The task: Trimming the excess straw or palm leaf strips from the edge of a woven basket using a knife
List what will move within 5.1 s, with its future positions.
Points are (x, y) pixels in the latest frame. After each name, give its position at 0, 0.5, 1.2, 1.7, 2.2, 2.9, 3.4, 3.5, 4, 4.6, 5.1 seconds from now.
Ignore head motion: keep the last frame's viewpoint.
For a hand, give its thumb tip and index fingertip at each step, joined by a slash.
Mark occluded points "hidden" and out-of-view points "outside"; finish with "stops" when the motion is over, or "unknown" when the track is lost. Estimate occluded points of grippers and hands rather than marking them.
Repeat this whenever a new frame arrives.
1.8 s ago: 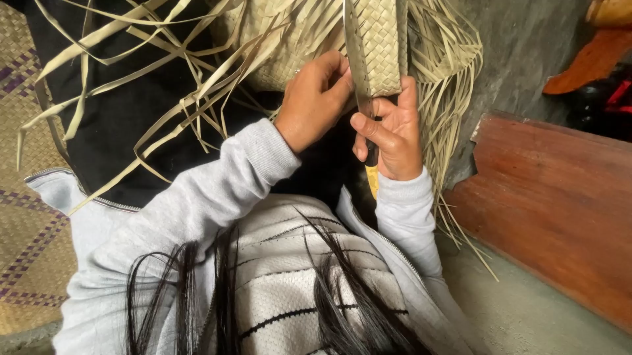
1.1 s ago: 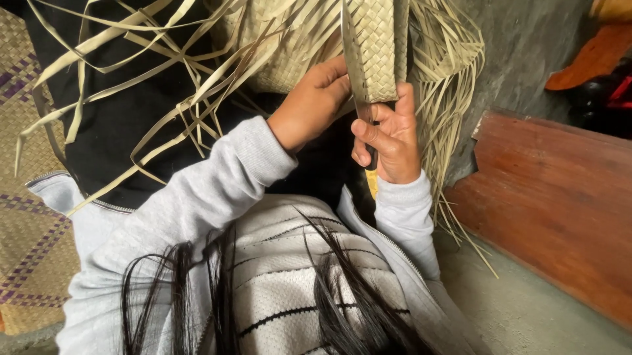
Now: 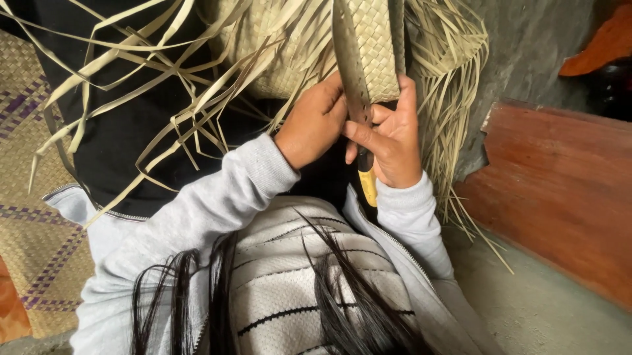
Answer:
knife with yellow and black handle: (357, 99) (355, 96) (395, 128) (363, 141) (354, 151) (447, 127) (444, 128) (426, 127) (417, 168) (376, 175) (370, 171)
woven straw basket with loose strips: (318, 44) (312, 45) (304, 51) (307, 50) (304, 56) (299, 42) outside outside (325, 54) (357, 66) (347, 67)
left hand: (345, 99)/(361, 91) (342, 97)/(364, 82) (351, 95)/(357, 100) (351, 94)/(354, 104) (346, 99)/(348, 105) (334, 86)/(339, 82) (331, 45)/(333, 39) (335, 52)/(331, 58) (348, 101)/(341, 78) (342, 138)/(354, 147) (345, 145)/(349, 150)
right hand: (350, 130)/(389, 74) (351, 126)/(384, 76) (369, 152)/(401, 111) (334, 149)/(356, 142) (334, 166)/(352, 142) (427, 127)/(440, 110) (478, 114)/(451, 96) (456, 115)/(427, 93) (416, 174)/(421, 118) (370, 177)/(388, 117) (365, 178)/(384, 122)

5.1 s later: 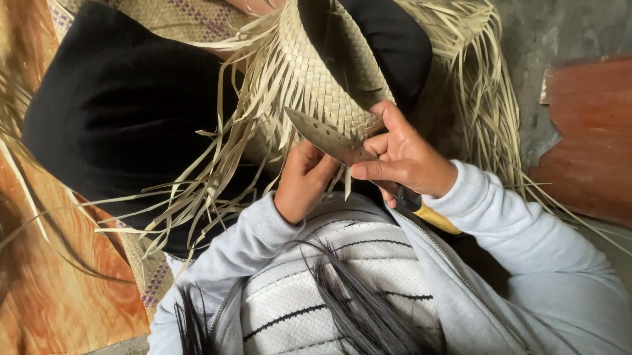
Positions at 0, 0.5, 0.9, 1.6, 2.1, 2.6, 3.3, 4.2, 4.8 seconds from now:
woven straw basket with loose strips: (316, 84) (318, 86) (317, 89) (316, 95) (316, 100) (317, 100) (316, 101) (316, 99) (322, 97)
left hand: (340, 147)/(349, 150) (337, 147)/(349, 161) (339, 146)/(345, 167) (339, 150)/(344, 188) (340, 150)/(344, 184) (338, 153)/(341, 177) (333, 153)/(340, 170) (332, 150)/(339, 165) (321, 158)/(334, 171)
right hand: (358, 170)/(365, 117) (359, 168)/(367, 121) (362, 166)/(362, 119) (364, 178)/(361, 138) (362, 178)/(356, 139) (360, 177)/(353, 136) (357, 177)/(349, 128) (357, 175)/(353, 137) (355, 177)/(347, 135)

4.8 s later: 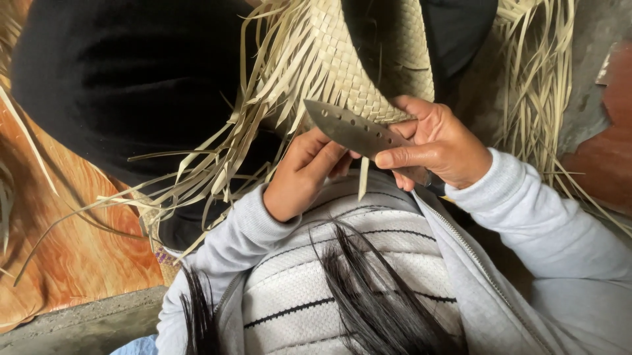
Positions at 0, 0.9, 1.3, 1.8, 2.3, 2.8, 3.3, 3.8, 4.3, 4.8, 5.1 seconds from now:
knife with yellow and black handle: (383, 150) (385, 149) (374, 146) (373, 144) (376, 152) (402, 124) (397, 123) (393, 120) (537, 99) (481, 89) (358, 82)
woven straw basket with loose strips: (351, 64) (347, 61) (345, 61) (347, 63) (343, 60) (365, 52) (364, 56) (366, 52) (352, 37) (328, 49) (327, 43)
left hand: (343, 139)/(357, 156) (350, 143)/(359, 147) (348, 146)/(362, 130) (347, 138)/(352, 142) (352, 143)/(363, 136) (374, 124)/(387, 118) (371, 123)/(374, 124) (369, 128)/(375, 125) (365, 91)/(361, 123) (324, 110)/(327, 120) (329, 122)/(342, 135)
right hand: (380, 163)/(377, 112) (367, 173)/(377, 95) (367, 169)/(386, 83) (360, 163)/(387, 103) (377, 182)/(381, 93) (395, 152)/(402, 70) (389, 151)/(404, 68) (383, 150)/(396, 69) (594, 76)/(530, 43) (478, 108)/(467, 117) (370, 109)/(377, 122)

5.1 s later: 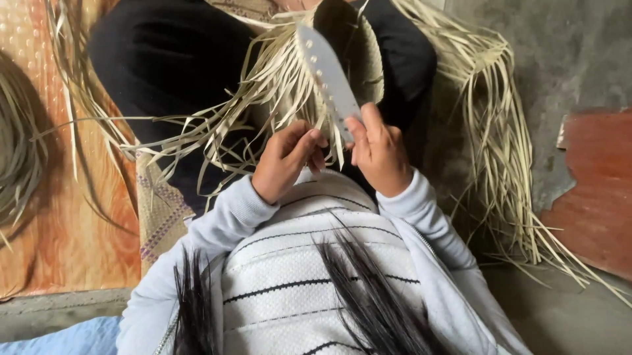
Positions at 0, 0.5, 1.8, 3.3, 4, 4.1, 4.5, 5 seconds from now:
knife with yellow and black handle: (341, 99) (330, 94) (326, 95) (323, 113) (378, 101) (369, 107) (357, 99) (371, 90)
woven straw basket with loose strips: (321, 69) (313, 77) (317, 79) (327, 74) (325, 84) (325, 87) (309, 94) (309, 91)
left hand: (316, 131)/(324, 145) (312, 128)/(322, 141) (310, 127)/(322, 140) (326, 113)/(334, 129) (311, 140)/(318, 155) (305, 146)/(312, 159) (315, 142)/(308, 140) (314, 121)/(321, 126)
right hand: (348, 119)/(353, 134) (336, 114)/(343, 121) (331, 116)/(339, 120) (337, 138)/(343, 138) (359, 119)/(371, 118) (344, 135)/(356, 120) (334, 123)/(348, 127) (345, 105)/(363, 116)

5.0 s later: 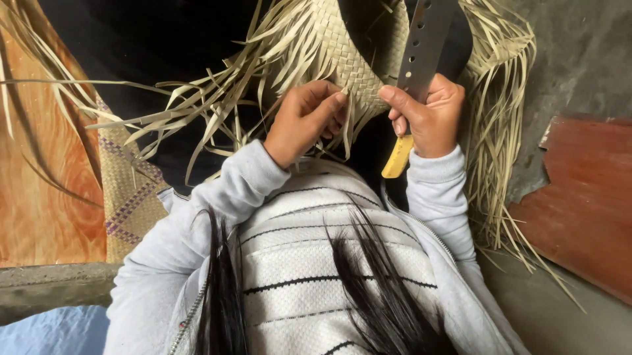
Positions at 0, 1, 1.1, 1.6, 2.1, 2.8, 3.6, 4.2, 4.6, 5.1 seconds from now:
knife with yellow and black handle: (418, 74) (470, 23) (479, 20) (478, 22) (488, 26) (442, 42) (385, 77) (377, 64) (377, 70) (393, 83)
woven straw basket with loose strips: (346, 59) (331, 1) (334, 2) (333, 5) (338, 6) (330, 15) (325, 17) (332, 3) outside (352, 8)
left hand: (343, 97)/(348, 103) (382, 48)/(364, 48) (376, 39)/(367, 50) (368, 47)/(366, 52) (360, 50)/(364, 54) (374, 60)/(372, 58) (366, 64)/(367, 69) (368, 58)/(364, 67) (363, 47)/(370, 60) outside
right hand: (384, 85)/(400, 102) (395, 64)/(405, 76) (396, 67)/(407, 77) (403, 65)/(416, 79) (407, 67)/(418, 69) (461, 57)/(416, 66) (390, 85)/(383, 53) (378, 90)/(387, 49) (383, 96)/(394, 51) (393, 108)/(402, 56)

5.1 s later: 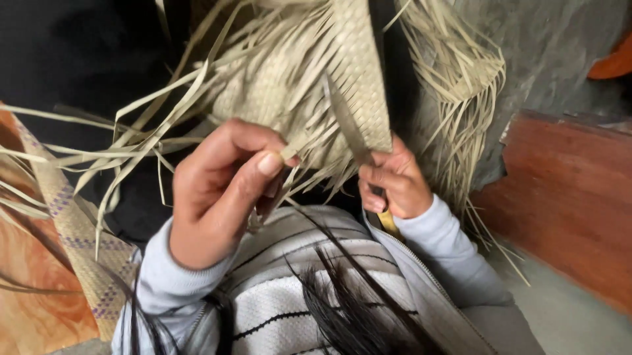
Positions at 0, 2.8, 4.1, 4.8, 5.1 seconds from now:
knife with yellow and black handle: (359, 150) (305, 189) (473, 93) (450, 96) (529, 70)
woven straw basket with loose strips: (306, 84) (311, 78) (330, 37) (309, 68) (310, 82)
left hand: (266, 156)/(277, 157) outside outside outside (238, 33)/outside
right hand: (364, 174)/(363, 123) (309, 205)/(290, 154) (471, 129)/(494, 47) (447, 138)/(408, 61) (537, 111)/outside

